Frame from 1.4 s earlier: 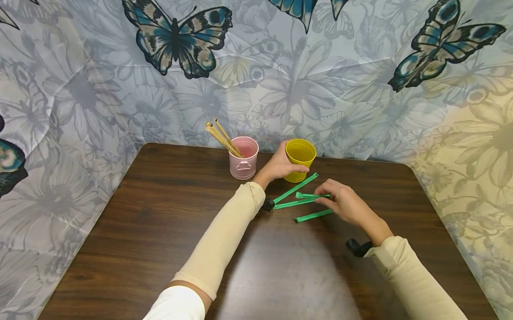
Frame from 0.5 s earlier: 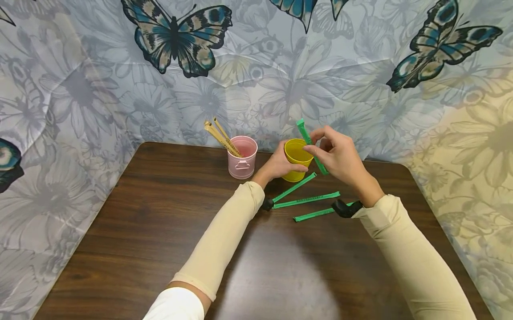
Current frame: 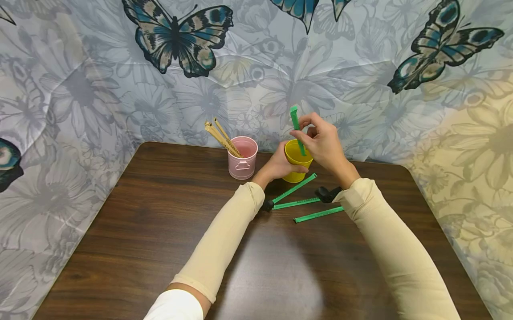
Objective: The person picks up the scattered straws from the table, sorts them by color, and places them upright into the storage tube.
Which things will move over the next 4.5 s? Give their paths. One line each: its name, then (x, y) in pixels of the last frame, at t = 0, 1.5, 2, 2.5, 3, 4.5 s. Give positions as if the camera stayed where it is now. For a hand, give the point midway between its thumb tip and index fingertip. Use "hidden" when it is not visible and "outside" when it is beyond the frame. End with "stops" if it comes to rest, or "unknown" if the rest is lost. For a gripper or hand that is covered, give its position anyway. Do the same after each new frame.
green wrapped straw: (299, 132) (284, 144) stops
green wrapped straw: (327, 212) (327, 212) (327, 212) (327, 212) (326, 213) (324, 148)
right hand: (303, 130) (307, 180) (319, 200) (312, 208) (317, 219) (329, 142)

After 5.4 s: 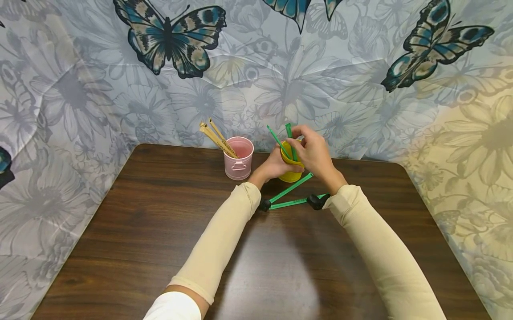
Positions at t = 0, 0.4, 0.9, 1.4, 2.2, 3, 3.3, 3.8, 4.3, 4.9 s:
green wrapped straw: (293, 145) (290, 145) (281, 144) stops
green wrapped straw: (303, 201) (303, 201) (303, 201) (303, 201) (303, 200) (309, 206) (313, 207) (310, 189) (315, 163) (303, 127)
right hand: (295, 137) (293, 141) (298, 146) (302, 186) (292, 207) (297, 212) (300, 206) (309, 188) (320, 151) (312, 120)

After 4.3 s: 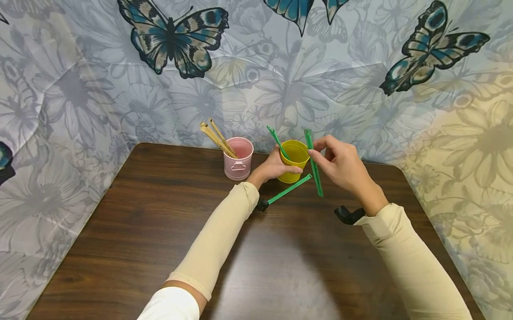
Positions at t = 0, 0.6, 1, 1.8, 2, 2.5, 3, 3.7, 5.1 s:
green wrapped straw: (314, 164) (303, 128) (295, 138) (280, 146) stops
green wrapped straw: (290, 188) (290, 188) (290, 188) (290, 188) (290, 188) (290, 188) (290, 188) (288, 195) (312, 189)
right hand: (319, 152) (312, 121) (303, 129) (303, 140) (305, 150) (305, 178) (289, 199) (284, 204) (312, 190)

